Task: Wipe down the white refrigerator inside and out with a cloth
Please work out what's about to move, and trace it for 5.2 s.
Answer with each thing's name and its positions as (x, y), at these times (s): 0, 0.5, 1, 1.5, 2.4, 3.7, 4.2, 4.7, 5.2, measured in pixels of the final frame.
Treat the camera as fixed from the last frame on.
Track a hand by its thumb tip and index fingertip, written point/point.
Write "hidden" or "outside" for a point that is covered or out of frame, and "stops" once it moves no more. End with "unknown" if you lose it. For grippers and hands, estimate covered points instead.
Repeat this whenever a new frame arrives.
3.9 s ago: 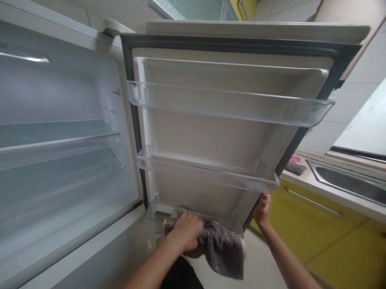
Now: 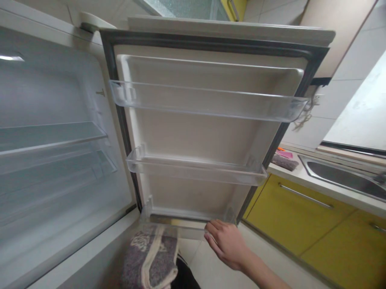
gray-brown patterned cloth: hidden (186, 232) (196, 232) (193, 234) (163, 247) (183, 251) (222, 249) (170, 229) (221, 244)
white refrigerator door: (202, 135) (204, 140) (204, 140) (204, 140) (204, 140) (204, 143) (203, 141) (205, 140) (196, 139)
right hand: (205, 234)/(210, 238) (201, 248)/(201, 219) (208, 232)/(203, 221) (215, 192)/(207, 205) (196, 232)/(181, 218) (244, 225)/(255, 220) (256, 195)/(257, 182) (253, 188)/(252, 178) (253, 189)/(252, 178)

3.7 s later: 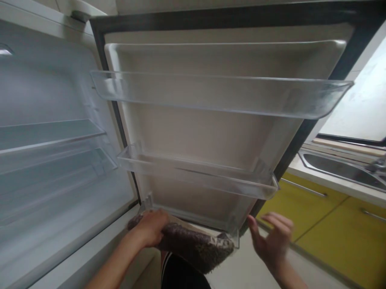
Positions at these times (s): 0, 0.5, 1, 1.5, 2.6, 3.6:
gray-brown patterned cloth: (187, 241) (223, 237) (173, 221) (222, 233) hidden (189, 199)
white refrigerator door: (205, 136) (203, 135) (205, 135) (196, 134) (186, 133) (196, 134)
left hand: (160, 234)/(167, 233) (219, 236)/(224, 230) (157, 222)/(169, 212) (215, 225)/(221, 218) unknown
right hand: (244, 214)/(255, 209) (256, 186)/(256, 174) (253, 180)/(252, 170) (253, 181)/(252, 170) (255, 185)/(255, 172) (259, 178)/(249, 172)

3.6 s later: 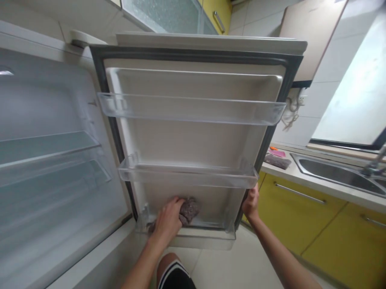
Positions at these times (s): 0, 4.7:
gray-brown patterned cloth: (184, 212) (142, 204)
left hand: (177, 214)/(185, 205) (138, 206)/(143, 202)

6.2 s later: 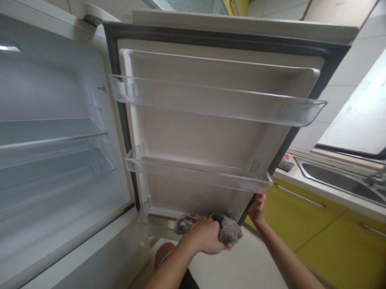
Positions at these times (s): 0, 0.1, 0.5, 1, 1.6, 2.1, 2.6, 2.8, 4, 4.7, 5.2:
gray-brown patterned cloth: hidden (217, 227) (155, 242) (172, 242) (170, 205) (196, 195) (201, 204) (184, 195) (314, 239) (273, 194) (230, 170)
white refrigerator door: (205, 140) (206, 140) (207, 141) (208, 141) (209, 142) (202, 141) (196, 142) (195, 142) (203, 147) (202, 142) (200, 143)

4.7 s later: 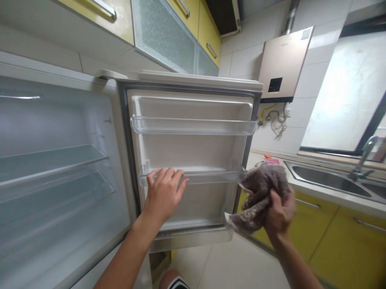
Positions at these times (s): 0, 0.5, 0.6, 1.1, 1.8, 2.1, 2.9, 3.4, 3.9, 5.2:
gray-brown patterned cloth: (259, 195) (219, 178) (199, 180) (210, 180) (212, 180) (236, 180) (187, 181) (166, 174) (242, 182) (178, 193)
white refrigerator door: (193, 157) (192, 157) (193, 159) (196, 156) (199, 156) (197, 155) (197, 154) (197, 155) (194, 156) (201, 160)
left hand: (186, 179)/(184, 176) (157, 183)/(140, 168) (155, 185)/(142, 170) (151, 210)/(142, 190) (163, 234)/(156, 242) (165, 233)/(156, 243) (164, 233)/(157, 241) (163, 235)/(156, 241) (163, 234)/(156, 243) (162, 237)/(156, 243)
right hand: (269, 187)/(274, 178) (188, 186)/(198, 174) (168, 188)/(175, 174) (183, 179)/(192, 173) (186, 183)/(192, 175) (211, 176)/(219, 172) (190, 186)/(179, 185) (141, 184)/(136, 181) (219, 164)/(228, 173) (140, 194)/(153, 182)

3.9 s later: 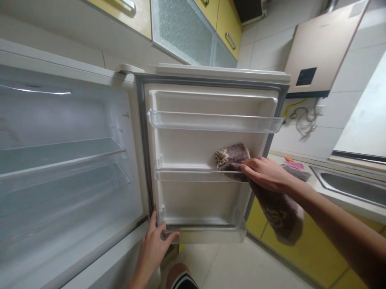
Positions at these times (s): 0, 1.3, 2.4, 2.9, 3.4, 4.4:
gray-brown patterned cloth: (262, 186) (191, 192) (187, 165) (205, 187) (209, 172) (221, 130)
white refrigerator door: (207, 154) (214, 158) (209, 155) (211, 157) (213, 159) (214, 157)
right hand: (236, 165)/(246, 175) (154, 189)/(166, 178) (178, 170)/(175, 171) (199, 178)/(204, 170) unknown

